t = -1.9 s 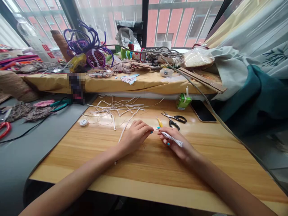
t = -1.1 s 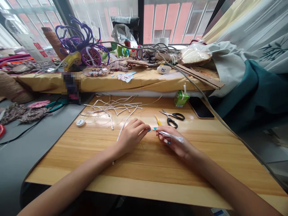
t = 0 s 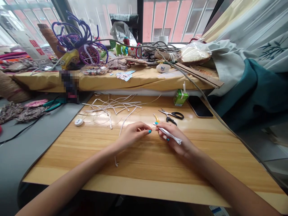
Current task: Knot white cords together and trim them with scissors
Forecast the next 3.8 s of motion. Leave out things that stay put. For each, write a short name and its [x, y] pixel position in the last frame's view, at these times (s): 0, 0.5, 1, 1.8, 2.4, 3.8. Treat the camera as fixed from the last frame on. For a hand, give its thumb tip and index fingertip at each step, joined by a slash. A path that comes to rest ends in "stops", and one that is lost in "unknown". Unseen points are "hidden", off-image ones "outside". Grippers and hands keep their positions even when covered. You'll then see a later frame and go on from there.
short bundle of white cords: [169, 134] [169, 133] [169, 134] [165, 137] [162, 136] [151, 130]
left hand: [150, 131]/[152, 131] [146, 125]/[149, 126] [147, 127]/[150, 126] [149, 130]/[150, 127] [147, 128]/[150, 126] [149, 129]/[147, 125]
right hand: [156, 124]/[157, 131] [158, 124]/[159, 131] [156, 126]/[158, 133] [155, 127]/[156, 133] [153, 125]/[153, 130] [152, 127]/[149, 127]

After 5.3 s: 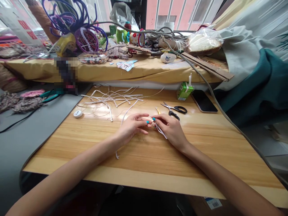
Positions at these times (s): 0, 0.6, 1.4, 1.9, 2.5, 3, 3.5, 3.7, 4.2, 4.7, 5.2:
short bundle of white cords: [159, 128] [159, 128] [161, 129] [158, 132] [157, 129] [156, 129] [152, 131] [151, 131] [153, 132] [149, 131] [149, 132]
left hand: [150, 123]/[149, 115] [150, 125]/[152, 119] [146, 124]/[153, 122] [152, 129]/[152, 126] [151, 126]/[149, 126] [148, 125]/[149, 124] [147, 122]/[147, 124] [145, 121]/[145, 124] [147, 125]/[146, 126] [148, 125]/[147, 125] [147, 126]/[150, 125]
right hand: [156, 119]/[151, 120] [158, 115]/[156, 116] [159, 115]/[157, 119] [158, 118]/[156, 120] [155, 120]/[154, 123] [156, 121]/[149, 122] [156, 123]/[151, 125] [157, 123]/[152, 125] [157, 123]/[153, 125] [154, 123]/[150, 125] [155, 124]/[148, 126]

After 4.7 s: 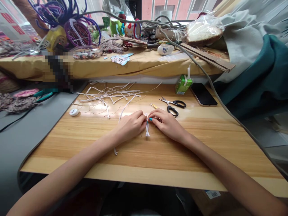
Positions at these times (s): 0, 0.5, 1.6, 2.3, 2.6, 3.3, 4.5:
short bundle of white cords: [147, 127] [147, 128] [141, 125] [143, 126] [143, 126] [152, 121] [150, 119]
long white cord with knotted ends: [119, 121] [119, 121] [119, 121] [119, 121] [119, 121] [115, 141] [119, 140]
left hand: [146, 121]/[145, 121] [145, 121]/[148, 121] [142, 116]/[140, 120] [141, 117]/[141, 120] [140, 116]/[141, 118] [143, 116]/[144, 116] [144, 116]/[147, 117]
right hand: [152, 119]/[148, 121] [153, 120]/[146, 122] [156, 120]/[155, 124] [159, 110]/[157, 111] [149, 119]/[153, 120] [150, 121]/[151, 119] [151, 119]/[148, 123]

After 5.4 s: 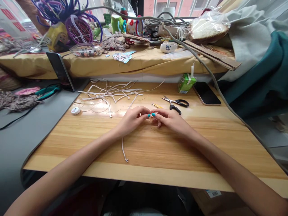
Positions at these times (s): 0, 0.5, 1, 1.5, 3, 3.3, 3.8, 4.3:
short bundle of white cords: [153, 118] [164, 122] [159, 126] [155, 129] [152, 121] [155, 121] [148, 116] [148, 117]
left hand: [148, 115]/[151, 114] [151, 118]/[153, 116] [149, 118]/[152, 120] [149, 122]/[150, 127] [146, 114]/[148, 117] [145, 114]/[148, 117] [148, 117]/[147, 115] [146, 116]/[148, 117]
right hand: [153, 115]/[148, 116] [159, 107]/[155, 110] [158, 107]/[158, 114] [159, 108]/[161, 118] [153, 115]/[148, 115] [153, 115]/[150, 114] [154, 117]/[150, 117] [153, 118]/[150, 119]

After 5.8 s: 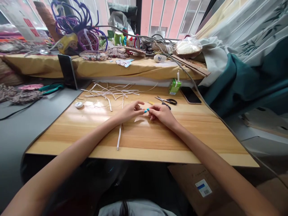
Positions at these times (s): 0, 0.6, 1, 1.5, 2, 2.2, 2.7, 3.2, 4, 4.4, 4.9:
short bundle of white cords: [142, 117] [146, 120] [143, 118] [143, 118] [143, 120] [143, 119] [143, 117] [153, 114] [148, 123] [146, 122] [143, 116]
long white cord with knotted ends: [121, 127] [123, 125] [124, 124] [125, 125] [125, 125] [125, 125] [126, 128] [125, 124] [132, 123] [129, 124] [129, 124]
left hand: [144, 111]/[145, 105] [144, 111]/[148, 102] [142, 111]/[142, 111] [143, 111]/[142, 112] [144, 114]/[141, 116] [144, 114]/[142, 116] [145, 112]/[142, 115] [144, 111]/[145, 113] [147, 109]/[146, 112] [147, 111]/[146, 114] [144, 104]/[148, 106]
right hand: [148, 110]/[148, 113] [146, 111]/[144, 105] [151, 112]/[145, 112] [149, 113]/[148, 112] [150, 114]/[152, 118] [150, 114]/[152, 117] [150, 118]/[152, 122] [155, 102]/[156, 107] [149, 108]/[149, 111] [149, 111]/[151, 112] [149, 108]/[146, 104]

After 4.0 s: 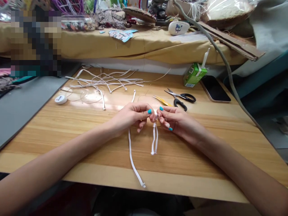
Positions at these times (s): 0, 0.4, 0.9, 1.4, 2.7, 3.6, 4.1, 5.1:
short bundle of white cords: [155, 136] [151, 133] [146, 124] [158, 121] [155, 119] [164, 113] [158, 119] [155, 124]
left hand: [153, 113]/[151, 118] [153, 115]/[152, 120] [149, 106]/[155, 110] [145, 107]/[155, 98] [153, 110]/[154, 105] [153, 110]/[155, 109] [157, 110]/[152, 113] [157, 116]/[153, 117]
right hand: [157, 112]/[156, 116] [157, 116]/[160, 118] [157, 113]/[152, 103] [155, 116]/[148, 108] [154, 118]/[148, 122] [163, 109]/[159, 116] [156, 116]/[154, 124] [159, 118]/[154, 125]

